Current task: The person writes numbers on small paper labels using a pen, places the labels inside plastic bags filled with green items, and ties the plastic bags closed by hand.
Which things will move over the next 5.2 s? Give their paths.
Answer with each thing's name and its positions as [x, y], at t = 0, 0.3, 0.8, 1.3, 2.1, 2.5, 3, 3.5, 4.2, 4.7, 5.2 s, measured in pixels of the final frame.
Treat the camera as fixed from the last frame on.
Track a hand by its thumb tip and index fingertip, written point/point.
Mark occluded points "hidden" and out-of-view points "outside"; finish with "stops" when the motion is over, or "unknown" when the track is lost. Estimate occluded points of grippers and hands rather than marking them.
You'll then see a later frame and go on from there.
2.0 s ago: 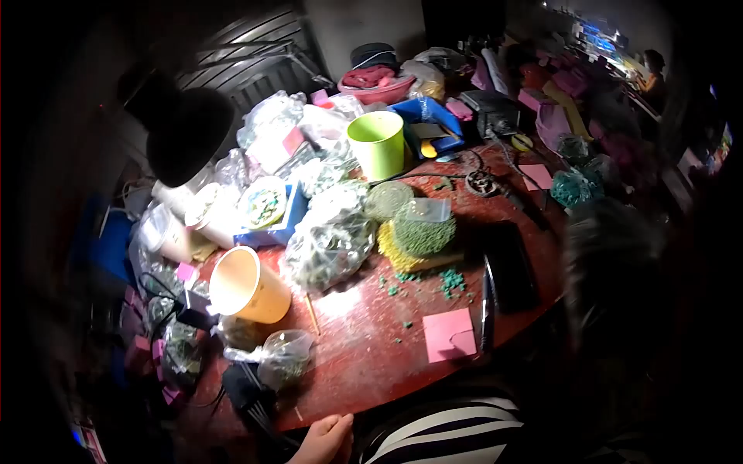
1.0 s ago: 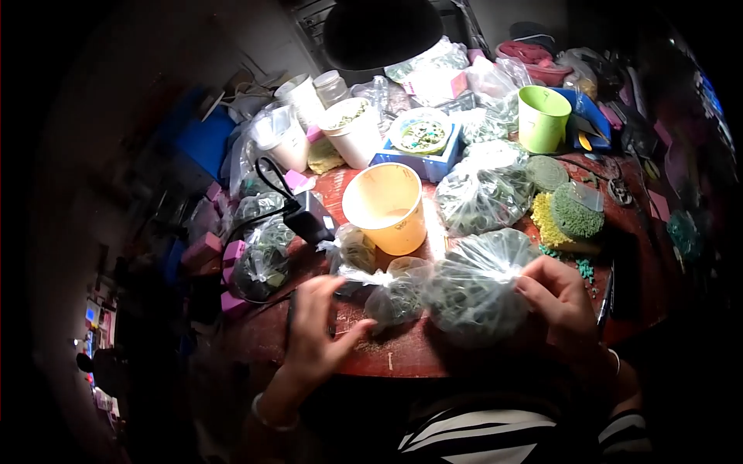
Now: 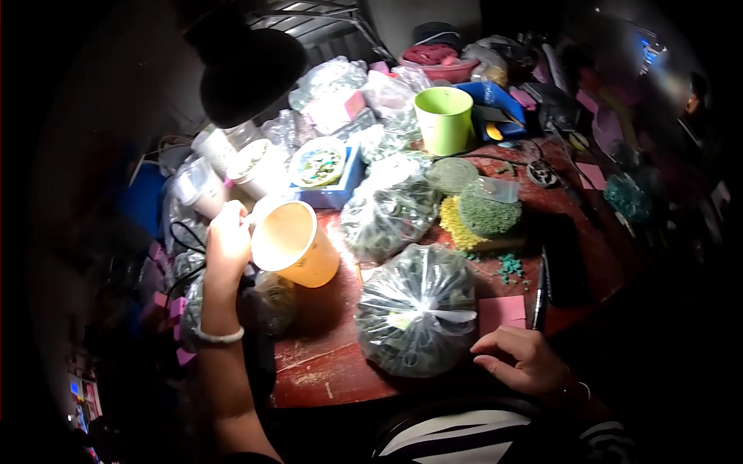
large clear bag of green rings: [416, 311] [422, 304] [407, 282] [381, 295] [395, 290] [389, 297] [382, 303] [395, 304] stops
small yellow-green paper label: [401, 319] [401, 319] [401, 319] [401, 319] [401, 319] [401, 319] [366, 314] [429, 322] [499, 326] [498, 317] [498, 318]
black and silver pen: [542, 292] [542, 292] [542, 292] [542, 292] [542, 292] [542, 292] [542, 292] [542, 292] [543, 292] [539, 274] [585, 252]
left hand: [241, 216]/[240, 206] [407, 327]/[389, 303] [377, 309]/[373, 297] [349, 303]/[347, 293] [352, 348]/[336, 349] [362, 361]/[341, 340] [358, 411]/[350, 393] unknown
right hand: [478, 362]/[479, 349] [480, 316]/[478, 304] [422, 311]/[410, 289] [415, 286]/[400, 261] [382, 349]/[384, 337] [397, 344]/[393, 315] [392, 315]/[389, 308] unknown

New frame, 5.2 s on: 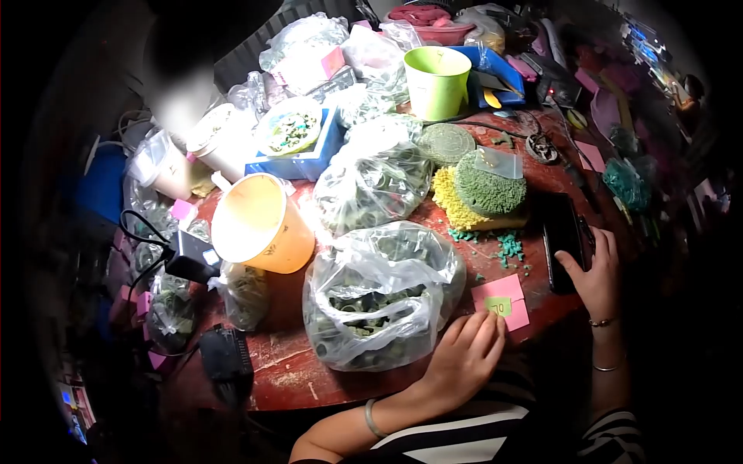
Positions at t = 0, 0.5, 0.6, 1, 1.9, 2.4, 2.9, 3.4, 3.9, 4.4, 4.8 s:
black and silver pen: [587, 238] [599, 254] [602, 260] [613, 278] [596, 272] [608, 258] [602, 278] [609, 262] [598, 265] [612, 290] [595, 269]
right hand: [561, 253]/[587, 229] [550, 250]/[582, 227] [549, 252]/[582, 227] [628, 248]/[594, 265] [566, 251]/[567, 241] [583, 237]/[585, 221] [582, 258]/[585, 255] [584, 231]/[588, 230] [574, 241]/[579, 236] [584, 261]/[589, 257] [577, 251]/[578, 244]

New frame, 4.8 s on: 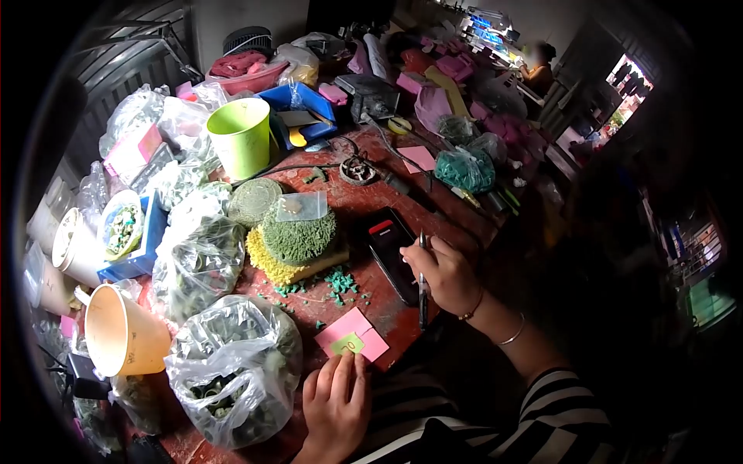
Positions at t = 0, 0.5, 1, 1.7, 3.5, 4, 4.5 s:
black and silver pen: [423, 282] [443, 301] [444, 300] [445, 268] [457, 294] [444, 296] [386, 339]
right hand: [413, 261]/[411, 254] [422, 272]/[424, 264] [422, 270]/[426, 268] [426, 242]/[430, 241] [438, 260]/[435, 260] [419, 272]/[420, 266] [356, 344]/[350, 329]

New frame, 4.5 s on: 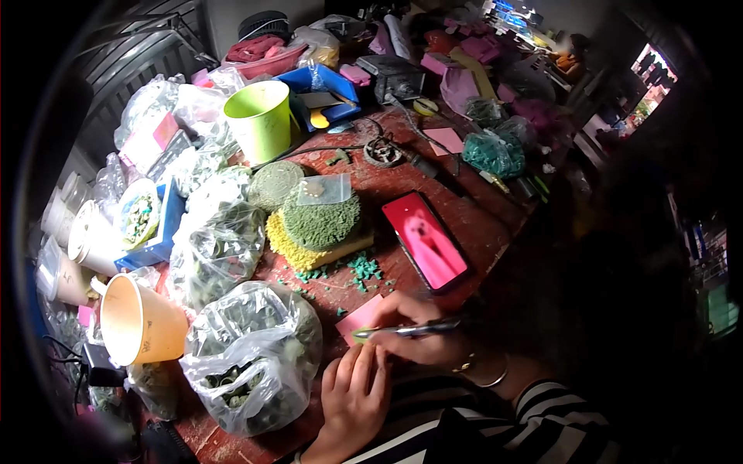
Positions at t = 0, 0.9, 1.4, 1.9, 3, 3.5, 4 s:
right hand: [377, 334]/[372, 319] [378, 339]/[387, 329] [368, 340]/[375, 328] [371, 339]/[378, 326] [373, 336]/[382, 326] stops

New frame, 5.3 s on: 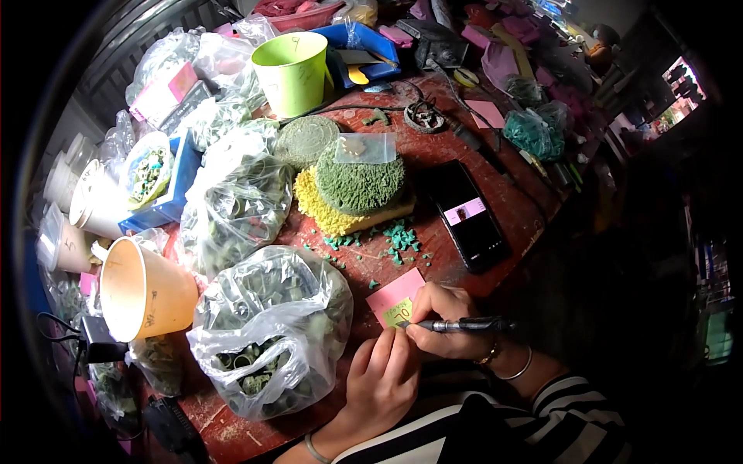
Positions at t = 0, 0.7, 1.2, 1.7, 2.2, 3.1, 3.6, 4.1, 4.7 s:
black and silver pen: [457, 326] [458, 324] [457, 327] [453, 330] [459, 323] [459, 324] [458, 323] [428, 262] [428, 262]
left hand: [410, 363]/[413, 348] [408, 365]/[413, 350] [408, 366]/[414, 352] [409, 365]/[414, 351] [408, 360]/[415, 342] [408, 364]/[414, 351] [409, 362]/[415, 345] [410, 354]/[417, 330] [268, 387]/[235, 371]
right hand: [409, 330]/[420, 318] [409, 327]/[422, 316] [410, 328]/[421, 315] [413, 326]/[423, 316] [411, 326]/[423, 314] [410, 326]/[422, 314] [412, 322]/[423, 315] [444, 270]/[462, 271] [402, 321]/[407, 306]

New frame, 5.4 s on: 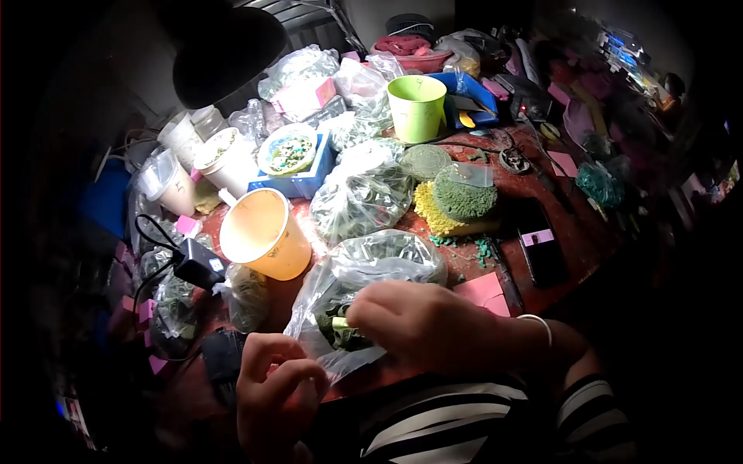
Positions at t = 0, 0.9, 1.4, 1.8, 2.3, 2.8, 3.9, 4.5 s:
large clear bag of green rings: [362, 296] [373, 301] [372, 301] [371, 300] [390, 310] [388, 321] [397, 295] [403, 302]
left hand: [314, 377]/[313, 372] [336, 405]/[309, 404] [300, 401]/[284, 353] [378, 336]/[395, 336] [376, 363]/[388, 348] [378, 330]/[375, 330] [398, 343]/[402, 333] [396, 321]/[401, 316]
right hand: [380, 333]/[374, 322] [455, 289]/[446, 264] [442, 295]/[443, 278] [400, 344]/[392, 311] [419, 388]/[411, 368] [418, 328]/[414, 306] [428, 337]/[436, 315] [483, 283]/[480, 254]

